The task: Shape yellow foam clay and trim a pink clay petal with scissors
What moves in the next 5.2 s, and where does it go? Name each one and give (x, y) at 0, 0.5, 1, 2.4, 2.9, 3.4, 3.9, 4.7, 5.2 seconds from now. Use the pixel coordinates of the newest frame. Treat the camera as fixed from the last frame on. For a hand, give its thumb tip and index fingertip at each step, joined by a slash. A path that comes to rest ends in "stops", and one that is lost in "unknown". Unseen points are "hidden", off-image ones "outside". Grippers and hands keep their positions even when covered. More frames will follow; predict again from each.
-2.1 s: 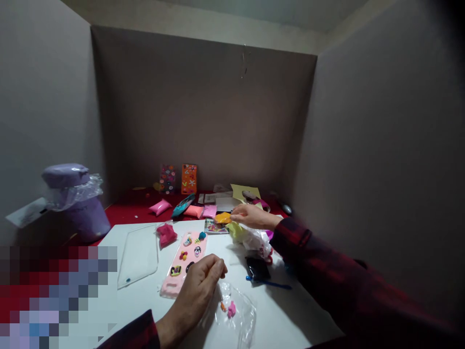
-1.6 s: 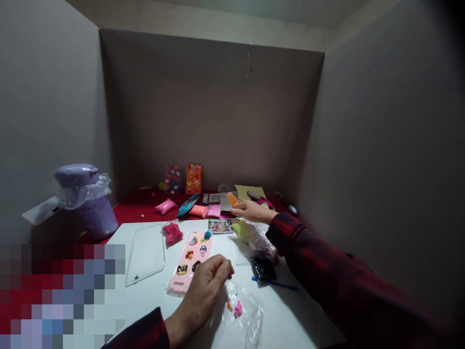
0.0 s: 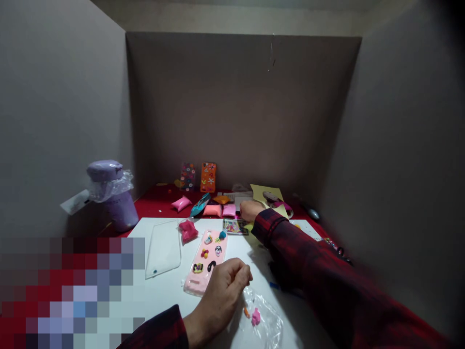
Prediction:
yellow foam clay: hidden hidden (237, 278) hidden hidden (234, 273) (219, 244) (234, 259) (236, 264)
left hand: (250, 264)/(250, 285) (249, 266)/(250, 286) (242, 255)/(245, 262) (244, 257)/(243, 270) (239, 249)/(244, 258) (257, 267)/(249, 280) (231, 243)/(229, 237) (238, 244)/(241, 245) (247, 260)/(245, 255)
right hand: (239, 214)/(242, 212) (239, 214)/(243, 214) (244, 217)/(253, 223) (266, 266)/(261, 271) (277, 273)/(264, 275) (270, 278)/(265, 265) (270, 277)/(266, 283) (268, 275)/(263, 280) (270, 271)/(269, 281)

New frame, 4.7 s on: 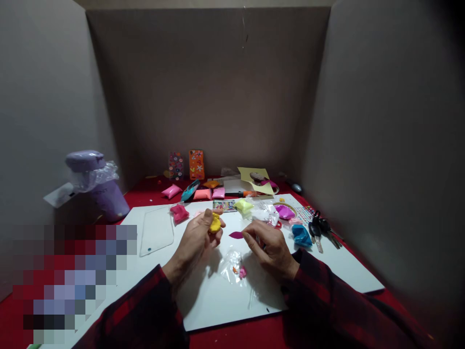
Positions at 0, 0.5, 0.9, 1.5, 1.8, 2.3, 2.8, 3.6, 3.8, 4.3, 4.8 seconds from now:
yellow foam clay: (215, 224) (219, 229) (226, 231) (223, 232) (225, 230) (225, 236) (234, 243) (235, 239) (237, 235) (235, 233) (237, 240)
left hand: (217, 209)/(222, 213) (227, 223)/(227, 222) (227, 223)/(232, 221) (231, 230)/(228, 230) (230, 224)/(230, 226) (232, 227)/(227, 240) (234, 232)/(236, 229) (238, 232)/(232, 251) (235, 227)/(236, 245) (240, 234)/(237, 246) (236, 229)/(232, 243)

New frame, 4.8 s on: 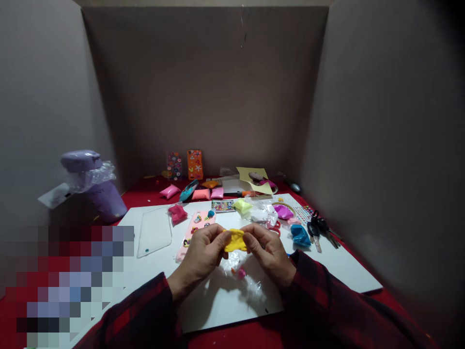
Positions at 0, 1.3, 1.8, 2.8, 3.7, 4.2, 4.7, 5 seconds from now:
left hand: (234, 229)/(230, 244) (235, 231)/(230, 245) (233, 231)/(233, 242) (230, 225)/(232, 235) (231, 227)/(230, 238) (227, 223)/(230, 236) (228, 225)/(229, 241) (229, 227)/(227, 240)
right hand: (243, 236)/(238, 239) (240, 236)/(241, 245) (245, 227)/(243, 243) (238, 235)/(245, 249) (239, 234)/(242, 246) (239, 235)/(243, 246) (239, 234)/(244, 247) (242, 229)/(241, 242)

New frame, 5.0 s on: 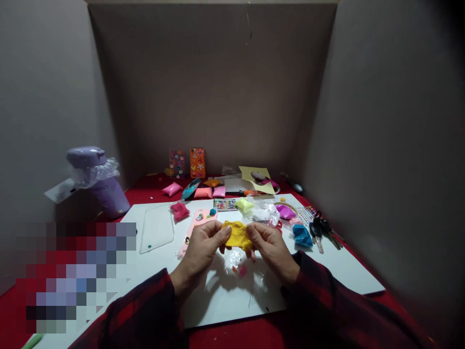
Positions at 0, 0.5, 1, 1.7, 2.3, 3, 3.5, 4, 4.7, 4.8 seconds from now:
yellow foam clay: (238, 236) (238, 234) (237, 236) (236, 246) (238, 245) (236, 242) (234, 240) (236, 232) stops
right hand: (245, 227)/(243, 241) (245, 227)/(245, 242) (244, 229)/(243, 241) (242, 233)/(244, 242) (242, 232)/(245, 243) (242, 232)/(246, 243) (244, 229)/(244, 245) (240, 235)/(246, 245) stops

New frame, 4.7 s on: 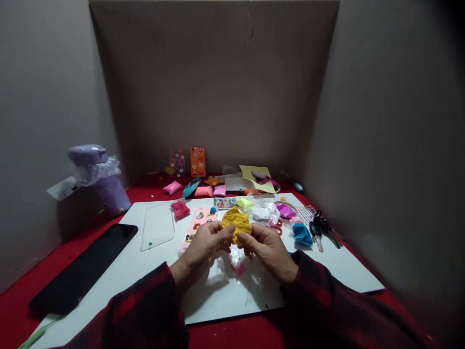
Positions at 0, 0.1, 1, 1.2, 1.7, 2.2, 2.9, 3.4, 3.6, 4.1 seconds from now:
yellow foam clay: (236, 226) (234, 227) (234, 228) (237, 231) (236, 237) (234, 234) (223, 220) (229, 227) (232, 229) (233, 230)
pink petal-shaped piece: hidden hidden hidden hidden hidden hidden (235, 242) (235, 227) stops
left hand: (234, 225)/(238, 232) (237, 229)/(238, 237) (239, 233)/(238, 240) (238, 228)/(236, 237) (232, 223)/(236, 231) (231, 222)/(236, 227) (222, 216)/(223, 218) (230, 221)/(232, 226) (233, 224)/(236, 226) (233, 224)/(235, 227)
right hand: (238, 233)/(241, 243) (239, 234)/(241, 246) (241, 229)/(244, 242) (243, 229)/(249, 242) (243, 228)/(247, 242) (243, 228)/(246, 240) (245, 238)/(241, 241) (238, 224)/(242, 232) stops

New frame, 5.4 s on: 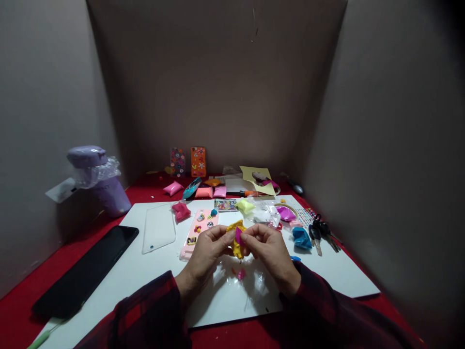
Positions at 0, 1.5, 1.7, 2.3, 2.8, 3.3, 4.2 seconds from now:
red-handled scissors: (278, 227) (278, 227) (278, 227) (275, 228) (273, 228) (271, 222) (262, 224)
right hand: (239, 231)/(244, 240) (235, 240)/(242, 247) (235, 240)/(242, 248) (250, 225)/(250, 234) (279, 228)/(277, 232) (273, 224)/(270, 217) (265, 225)/(262, 229)

